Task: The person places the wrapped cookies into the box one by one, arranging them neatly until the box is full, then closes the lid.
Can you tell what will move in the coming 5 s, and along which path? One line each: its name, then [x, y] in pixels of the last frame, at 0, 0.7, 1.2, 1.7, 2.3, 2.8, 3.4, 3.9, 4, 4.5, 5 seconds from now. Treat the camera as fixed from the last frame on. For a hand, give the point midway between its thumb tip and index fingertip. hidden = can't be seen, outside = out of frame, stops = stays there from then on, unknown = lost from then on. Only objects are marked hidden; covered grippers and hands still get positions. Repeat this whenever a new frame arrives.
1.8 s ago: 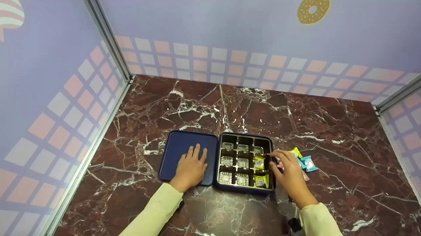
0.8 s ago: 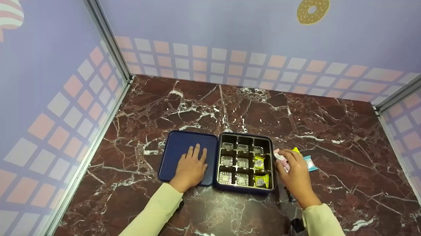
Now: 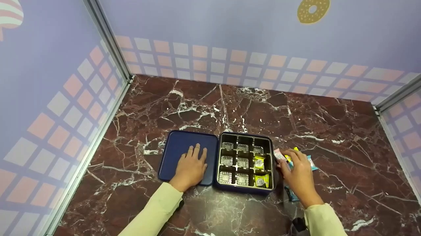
right hand: [279, 154] [283, 154] [285, 154] [286, 154] stops

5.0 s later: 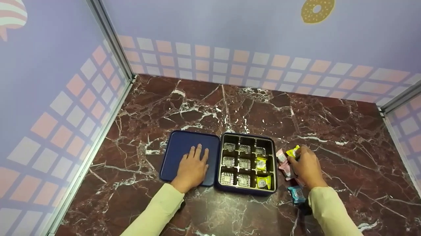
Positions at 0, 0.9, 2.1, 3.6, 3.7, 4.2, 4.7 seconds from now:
yellow wrapped cookie: [293, 151] [293, 152] [293, 153] [286, 150] [286, 150] [284, 149] [282, 148]
right hand: [291, 153] [291, 153] [290, 152] [285, 151] [285, 150] [284, 149] [282, 148]

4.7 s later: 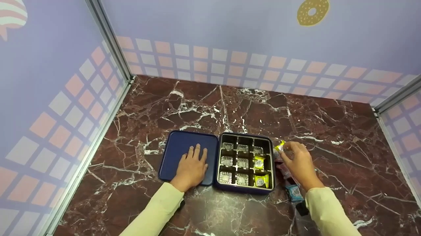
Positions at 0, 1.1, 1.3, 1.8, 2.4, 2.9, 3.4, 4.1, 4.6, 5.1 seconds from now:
yellow wrapped cookie: [280, 147] [275, 146] [274, 146] [271, 145] [268, 145] [267, 145] [265, 145] [263, 145] stops
right hand: [279, 147] [274, 147] [273, 148] [270, 146] [267, 146] [266, 146] [263, 145] [261, 145] stops

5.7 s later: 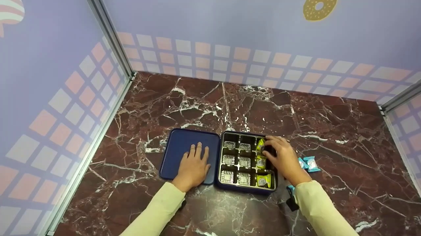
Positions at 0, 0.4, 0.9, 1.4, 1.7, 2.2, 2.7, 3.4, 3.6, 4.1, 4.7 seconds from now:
right hand: [261, 145] [262, 145] [266, 144] [274, 148] [278, 150] [280, 153] [281, 161] [283, 162] [283, 161] [281, 165] [283, 166]

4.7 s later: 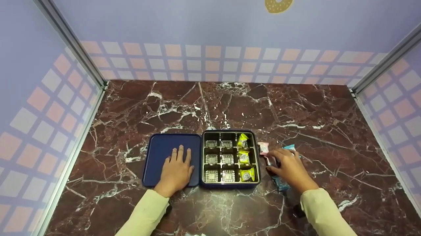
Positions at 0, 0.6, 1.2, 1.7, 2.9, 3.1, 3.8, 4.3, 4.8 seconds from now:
pink wrapped cookie: [270, 161] [270, 161] [269, 160] [268, 157] [258, 153] [255, 153] [248, 153] [243, 152] [236, 153]
right hand: [265, 158] [264, 158] [263, 158] [264, 155] [252, 149] [250, 149] [242, 150] [237, 150] [231, 151]

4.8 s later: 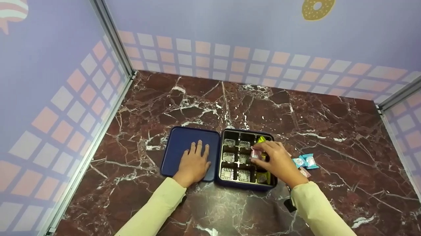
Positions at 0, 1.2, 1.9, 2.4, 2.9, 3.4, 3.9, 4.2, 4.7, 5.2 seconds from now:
pink wrapped cookie: [256, 154] [249, 155] [246, 156] stops
right hand: [250, 151] [243, 152] [242, 152] [245, 152] [251, 152] [262, 154] [274, 153] [278, 153] stops

